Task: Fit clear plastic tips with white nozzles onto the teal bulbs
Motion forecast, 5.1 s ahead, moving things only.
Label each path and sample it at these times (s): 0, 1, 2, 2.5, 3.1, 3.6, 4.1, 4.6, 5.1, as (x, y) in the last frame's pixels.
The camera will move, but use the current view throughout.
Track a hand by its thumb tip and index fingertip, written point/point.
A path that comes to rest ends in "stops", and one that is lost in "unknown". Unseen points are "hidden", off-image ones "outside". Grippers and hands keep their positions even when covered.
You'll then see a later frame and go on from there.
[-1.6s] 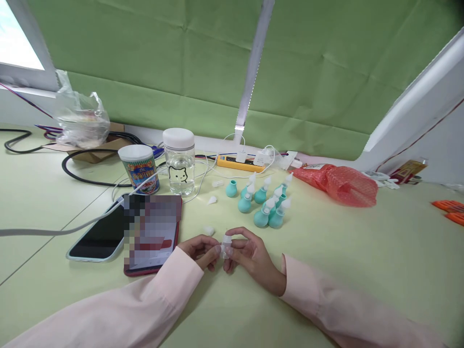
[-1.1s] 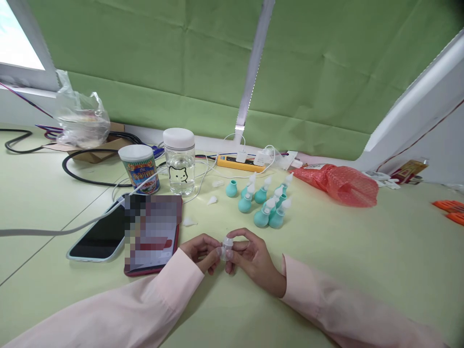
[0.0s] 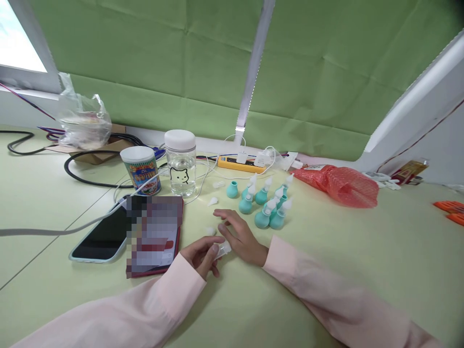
clear plastic tip: (224, 249) (229, 254) (217, 240) (213, 237) (220, 246) (220, 252) (222, 259) (220, 261) (228, 288)
teal bulb: hidden hidden (244, 231) (239, 239) (243, 245) (240, 249) (242, 253) (240, 255) (218, 294)
left hand: (222, 243)/(223, 243) (227, 249)/(227, 248) (223, 240)/(220, 238) (217, 237)/(216, 236) (226, 245)/(223, 243) (227, 255)/(225, 246) (228, 264)/(230, 254) (227, 267)/(230, 254) (229, 297)/(240, 281)
right hand: (222, 227)/(213, 216) (293, 182)/(288, 183) (256, 231)/(253, 222) (240, 251)/(233, 234) (238, 251)/(236, 241) (230, 260)/(233, 241) (233, 277)/(230, 252) (231, 290)/(225, 256) (209, 234)/(200, 214)

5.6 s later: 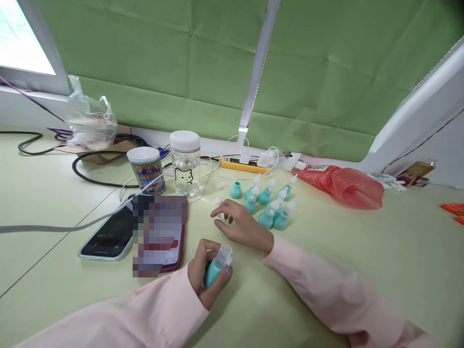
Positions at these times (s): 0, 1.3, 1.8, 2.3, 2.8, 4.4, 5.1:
clear plastic tip: (224, 256) (227, 250) (228, 257) (228, 255) (287, 234) (292, 229) (292, 229)
teal bulb: (213, 274) (210, 267) (211, 274) (212, 270) (281, 243) (285, 236) (285, 236)
white nozzle: hidden (237, 237) (237, 243) (235, 243) (292, 226) (299, 222) (299, 222)
clear plastic tip: (221, 185) (221, 185) (221, 185) (221, 185) (221, 185) hidden (221, 239)
left hand: (229, 266)/(222, 258) (229, 260)/(231, 241) (232, 266)/(237, 252) (233, 268)/(235, 245) (230, 274)/(237, 274) (236, 302)/(244, 309) (218, 238)/(223, 243)
right hand: (217, 221)/(211, 217) (231, 233)/(240, 236) (231, 246)/(238, 244) (230, 244)/(237, 244) (287, 222)/(289, 234) (209, 190)/(211, 185) (222, 243)/(217, 240)

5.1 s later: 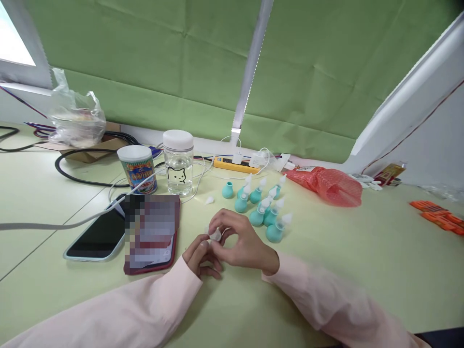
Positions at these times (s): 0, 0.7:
clear plastic tip: (215, 237) (227, 295)
left hand: (211, 236)/(216, 241) (232, 301)/(221, 310)
right hand: (215, 241)/(211, 238) (189, 254)/(186, 247)

